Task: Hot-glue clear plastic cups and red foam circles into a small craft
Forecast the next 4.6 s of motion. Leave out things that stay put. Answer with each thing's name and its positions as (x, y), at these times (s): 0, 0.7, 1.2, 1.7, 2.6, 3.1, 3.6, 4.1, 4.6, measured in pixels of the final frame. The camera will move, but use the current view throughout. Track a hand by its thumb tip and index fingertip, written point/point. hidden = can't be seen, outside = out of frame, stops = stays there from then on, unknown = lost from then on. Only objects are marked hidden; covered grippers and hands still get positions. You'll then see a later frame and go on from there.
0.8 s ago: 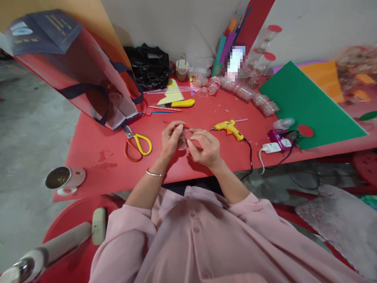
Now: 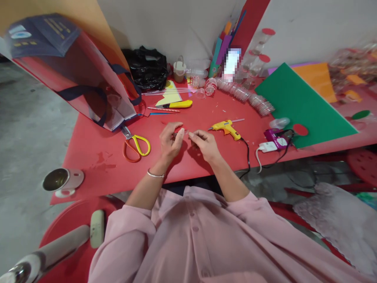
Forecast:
yellow hot glue gun: (226, 127) (226, 127) (226, 127) (226, 127) (226, 127) (226, 127) (234, 121) (217, 129) (203, 127)
right hand: (189, 133)/(192, 143) (185, 134)/(189, 139) (184, 133)/(188, 124) (180, 133)/(181, 123) (188, 130)/(184, 125) (234, 134)/(234, 127) (233, 133)/(234, 130) (205, 138)/(216, 135) (199, 135)/(208, 129)

